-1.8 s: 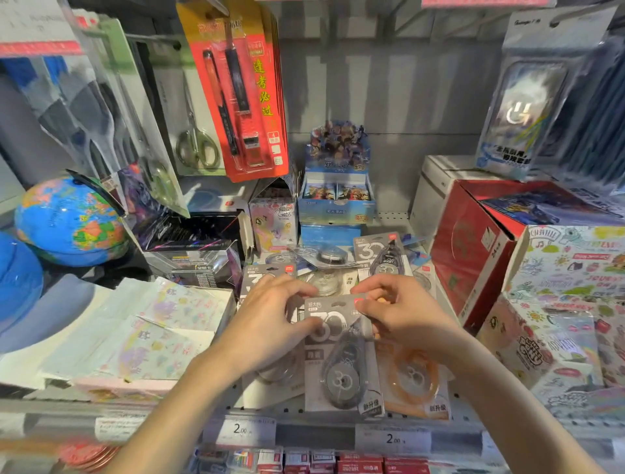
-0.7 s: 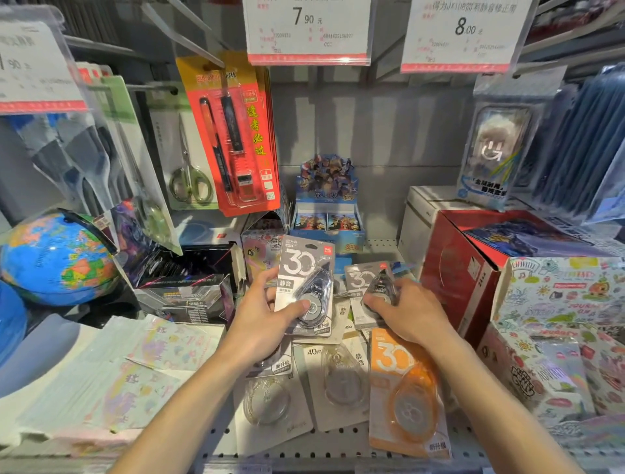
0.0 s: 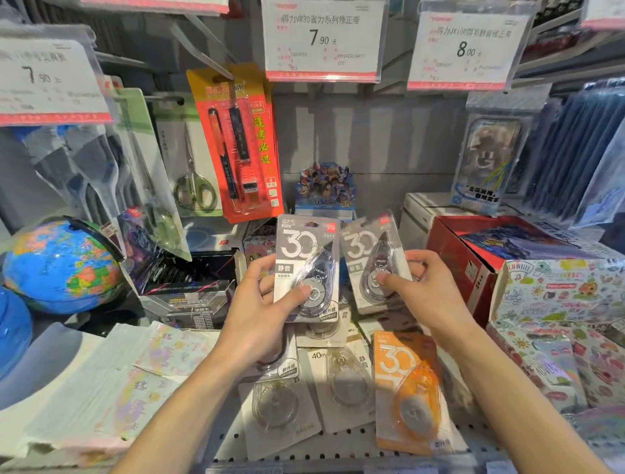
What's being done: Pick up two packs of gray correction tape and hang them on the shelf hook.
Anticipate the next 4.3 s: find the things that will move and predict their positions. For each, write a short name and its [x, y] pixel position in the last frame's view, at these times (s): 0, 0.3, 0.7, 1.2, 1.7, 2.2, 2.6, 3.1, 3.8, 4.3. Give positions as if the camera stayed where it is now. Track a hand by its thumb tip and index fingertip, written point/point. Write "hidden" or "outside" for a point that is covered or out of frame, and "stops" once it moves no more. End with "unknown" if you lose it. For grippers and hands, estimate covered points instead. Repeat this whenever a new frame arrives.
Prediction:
gray correction tape pack: [308, 269] [323, 249] [432, 235] [610, 163] outside [599, 50] [577, 69] [503, 95] [523, 154] [585, 162]
gray correction tape pack: [376, 262] [397, 250] [510, 237] outside outside outside [599, 131] [488, 130] [544, 102] [613, 69]
left hand: [306, 292]/[285, 260] [318, 280]/[294, 240] [414, 274]/[391, 227] [559, 205]/[552, 141] [577, 138]/[579, 55] [558, 110]/[522, 24] [536, 122]/[538, 38] [488, 138]/[464, 88] [508, 181]/[485, 148] [541, 107]/[543, 55]
right hand: [377, 273]/[398, 255] [400, 273]/[414, 246] [507, 266]/[511, 234] outside outside [618, 151]/[623, 111] [595, 140]/outside [493, 135]/[503, 114] [560, 169]/[533, 163] [614, 185]/[596, 151]

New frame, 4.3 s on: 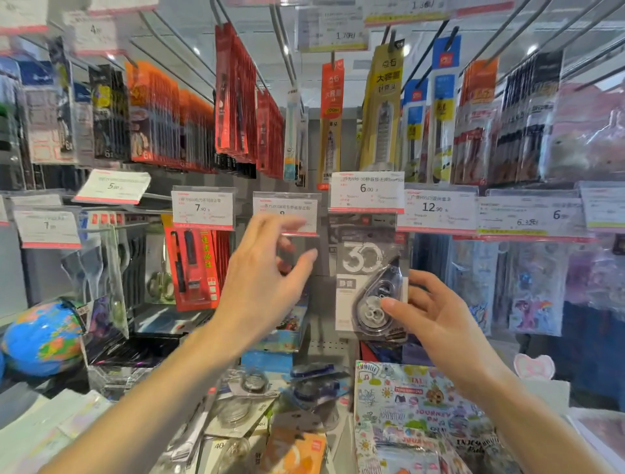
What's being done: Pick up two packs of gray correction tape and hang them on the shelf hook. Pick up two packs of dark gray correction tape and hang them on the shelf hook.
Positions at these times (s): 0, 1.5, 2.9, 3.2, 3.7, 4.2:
gray correction tape pack: [371, 285] [359, 262] [346, 251] stops
left hand: [314, 252]/[307, 224] [328, 201]/[332, 180] [318, 277]/[317, 268] [291, 329]/[291, 317] [181, 388]/[180, 377] [168, 410]/[177, 390]
right hand: [387, 304]/[389, 277] [372, 271]/[389, 244] [389, 280]/[388, 273] [387, 334]/[379, 327] [272, 389]/[269, 382] [230, 406]/[227, 405]

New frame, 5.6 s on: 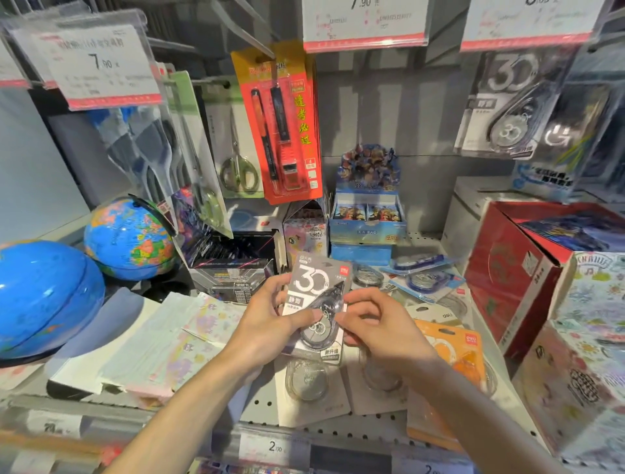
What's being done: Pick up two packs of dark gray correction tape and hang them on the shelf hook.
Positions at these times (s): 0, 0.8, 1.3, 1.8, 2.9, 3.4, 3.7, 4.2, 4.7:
dark gray correction tape pack: [315, 308] [287, 270] [298, 266] [296, 262] [540, 200] outside outside outside outside
dark gray correction tape pack: [367, 278] [349, 276] [340, 263] [336, 283] outside outside outside outside outside
left hand: [317, 320]/[303, 281] [290, 276]/[268, 245] [305, 266]/[278, 243] [311, 272]/[285, 245] [527, 229]/[500, 190] outside/[555, 79] outside/[581, 18] outside [593, 70]/outside
right hand: [335, 313]/[342, 302] [353, 276]/[367, 259] [353, 274]/[366, 236] [345, 291]/[354, 254] outside outside outside outside outside

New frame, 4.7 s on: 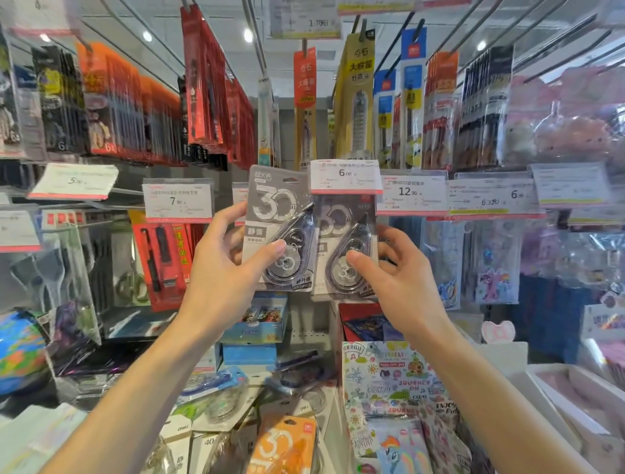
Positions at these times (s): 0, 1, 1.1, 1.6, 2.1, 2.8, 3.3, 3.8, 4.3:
dark gray correction tape pack: [280, 229] [278, 236] [279, 237] [312, 260] [342, 266] [350, 251] [341, 248] [331, 245] [325, 241]
dark gray correction tape pack: [345, 246] [334, 241] [332, 241] [332, 229] [332, 212] hidden hidden hidden hidden
left hand: [279, 244]/[250, 202] [283, 251]/[256, 216] [283, 252]/[258, 218] [307, 268]/[287, 243] [311, 259]/[305, 241] [315, 172]/[320, 164] [314, 183]/[315, 175] [314, 261]/[303, 226] [319, 251]/[301, 222]
right hand: [351, 254]/[366, 225] [337, 247]/[362, 229] [333, 246]/[357, 232] [351, 270]/[344, 265] [359, 285]/[365, 258] [366, 272]/[374, 238] [355, 261]/[369, 229] [345, 256]/[362, 221] [336, 253]/[350, 225]

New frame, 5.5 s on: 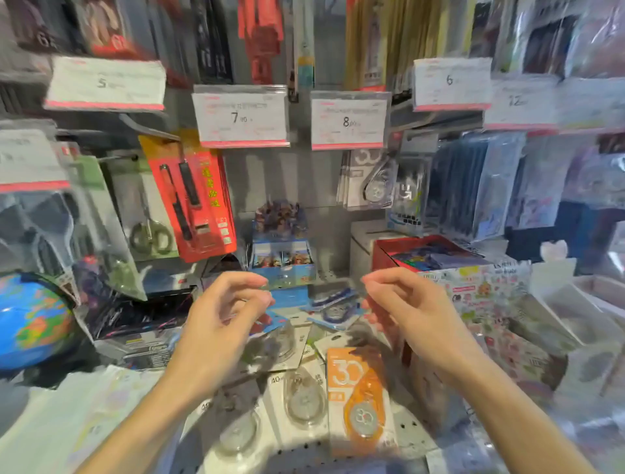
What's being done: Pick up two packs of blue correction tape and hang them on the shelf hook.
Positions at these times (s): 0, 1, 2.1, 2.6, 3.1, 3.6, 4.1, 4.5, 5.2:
blue correction tape pack: [266, 325] [262, 325] [289, 308] [262, 303] [269, 307] [268, 308] [269, 297] [260, 271] [377, 231]
blue correction tape pack: [337, 314] [337, 314] [337, 314] [337, 314] [326, 309] [332, 310] [330, 293] [318, 270] [463, 238]
left hand: [266, 297]/[266, 288] [252, 332]/[243, 327] [283, 312]/[278, 293] [262, 300]/[253, 289] [270, 300]/[259, 289] [270, 300]/[259, 288] [268, 298]/[256, 285] [256, 280]/[243, 264] [384, 241]/[357, 224]
right hand: [369, 284]/[363, 285] [281, 339]/[281, 334] [319, 290]/[313, 286] [309, 313]/[319, 287] [316, 308]/[329, 302] [318, 320]/[341, 286] [325, 298]/[344, 272] [320, 276]/[333, 256] [452, 242]/[461, 219]

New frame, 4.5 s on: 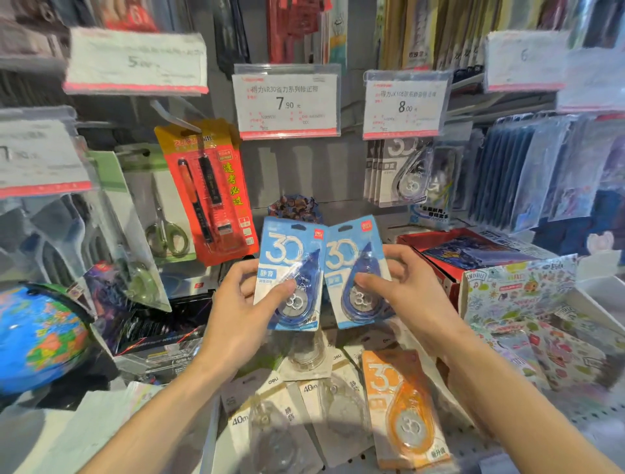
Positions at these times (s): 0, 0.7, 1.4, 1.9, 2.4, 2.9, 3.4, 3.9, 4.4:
blue correction tape pack: [290, 275] [437, 229] [465, 141] [477, 128] [442, 147] [438, 153] [479, 187] [505, 186] [498, 168]
blue correction tape pack: [357, 272] [622, 231] [598, 184] [540, 158] [496, 165] [444, 165] [510, 111] [510, 111] hidden
white 6.00 price tag: [525, 61] [525, 61] [524, 54] [528, 61] [528, 61] [528, 61] [528, 61] [528, 61] [519, 49]
left hand: [289, 284]/[272, 268] [441, 241]/[408, 222] [472, 158]/[437, 125] [495, 142]/[448, 106] [449, 164]/[417, 131] [446, 167]/[410, 142] [476, 192]/[465, 173] [480, 123]/[491, 56] [494, 45]/[488, 36]
right hand: [357, 278]/[368, 255] [505, 238]/[513, 213] [532, 191]/[532, 156] [517, 162]/[515, 128] [488, 162]/[497, 127] [453, 164]/[448, 147] [500, 195]/[483, 185] [528, 194]/[518, 178] [516, 178]/[514, 154]

